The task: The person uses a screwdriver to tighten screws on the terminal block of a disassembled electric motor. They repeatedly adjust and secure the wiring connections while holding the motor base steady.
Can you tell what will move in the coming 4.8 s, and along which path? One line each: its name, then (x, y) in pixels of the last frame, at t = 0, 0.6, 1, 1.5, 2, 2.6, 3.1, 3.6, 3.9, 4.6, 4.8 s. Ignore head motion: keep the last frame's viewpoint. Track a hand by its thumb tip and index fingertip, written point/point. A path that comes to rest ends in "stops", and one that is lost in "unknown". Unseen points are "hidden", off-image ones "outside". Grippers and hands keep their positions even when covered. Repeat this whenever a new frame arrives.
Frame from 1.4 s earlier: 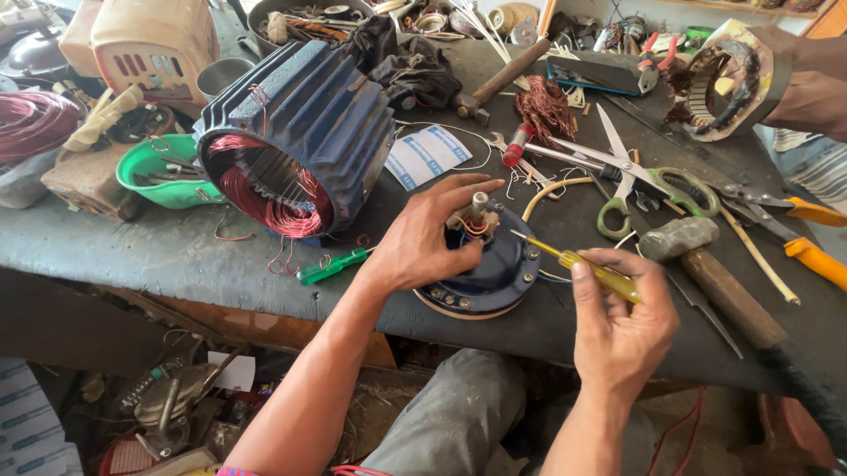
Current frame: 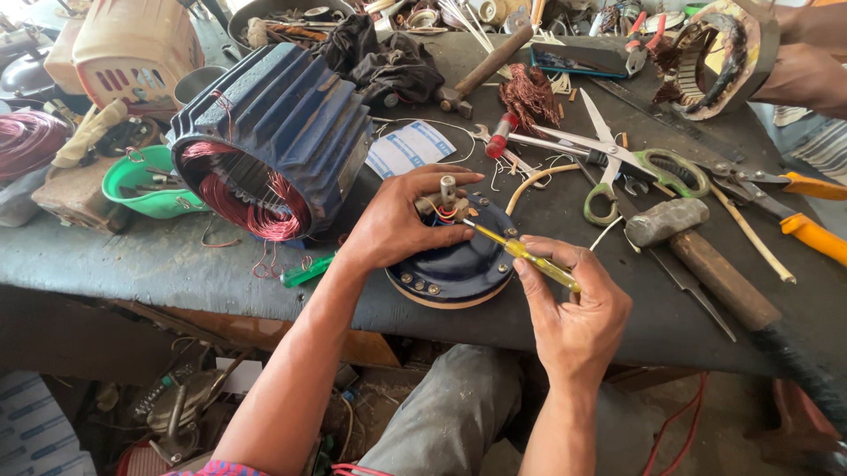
yellow-handled screwdriver: (524, 255) (515, 254) (510, 249) (514, 251) (516, 247) (504, 245) (501, 245) (492, 251) (496, 253) (512, 227) (520, 216)
round dark blue motor base with shaft and wires: (453, 254) (454, 254) (453, 254) (454, 255) (454, 255) (454, 256) (453, 261) (439, 266) (442, 268) (442, 260) (445, 254)
left hand: (468, 239)/(478, 180) (472, 235)/(478, 173) (472, 233)/(475, 167) (472, 236)/(477, 171) (474, 237)/(477, 170) (473, 236)/(477, 170) (472, 230)/(471, 170) (466, 256)/(412, 153) (454, 243)/(413, 153) (460, 277)/(420, 166) (450, 252)/(438, 161)
right hand: (517, 259)/(531, 245) (508, 258)/(513, 245) (506, 258)/(516, 236) (506, 256)/(520, 236) (505, 248)/(519, 235) (503, 244)/(512, 234) (501, 251)/(508, 237) (485, 262)/(489, 234) (487, 262)/(488, 237) (498, 240)/(502, 217) (509, 230)/(510, 208)

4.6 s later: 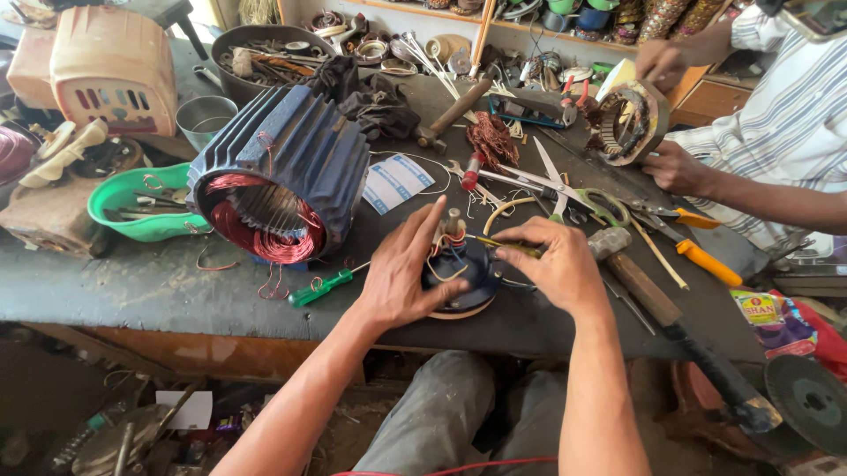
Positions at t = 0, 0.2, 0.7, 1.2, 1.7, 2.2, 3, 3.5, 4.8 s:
yellow-handled screwdriver: (508, 246) (511, 237) (516, 225) (519, 223) (518, 223) (517, 220) (525, 220) (530, 227) (524, 223)
round dark blue motor base with shaft and wires: (457, 272) (458, 268) (465, 244) (471, 240) (466, 239) (456, 236) (462, 231) stops
left hand: (471, 287)/(439, 196) (461, 266)/(452, 192) (461, 225)/(474, 182) (460, 226)/(471, 178) (459, 225)/(469, 175) (454, 221)/(465, 172) (476, 202)/(479, 167) (476, 202)/(480, 164) (467, 203)/(476, 167)
right hand: (498, 256)/(499, 238) (504, 248)/(502, 230) (511, 235)/(509, 220) (519, 220)/(519, 213) (514, 223)/(516, 213) (509, 225)/(510, 213) (522, 223)/(526, 208) (523, 229)/(527, 211) (523, 227)/(535, 195)

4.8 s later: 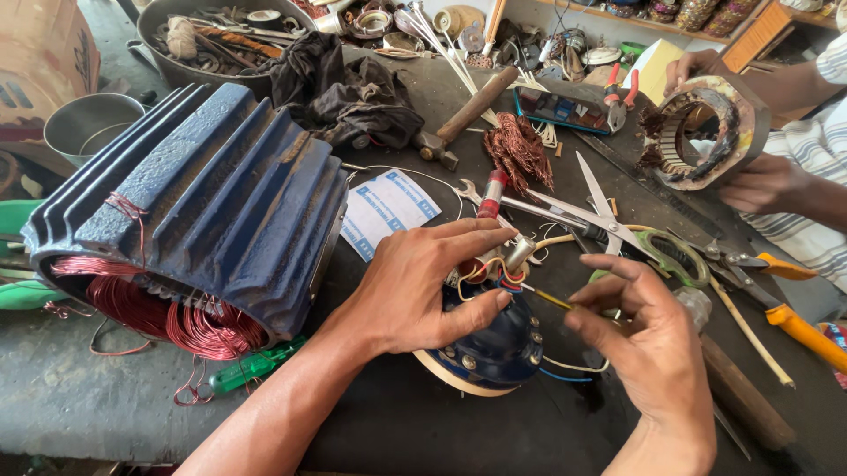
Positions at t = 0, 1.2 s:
right hand: (571, 317)/(587, 264) (557, 320)/(560, 289)

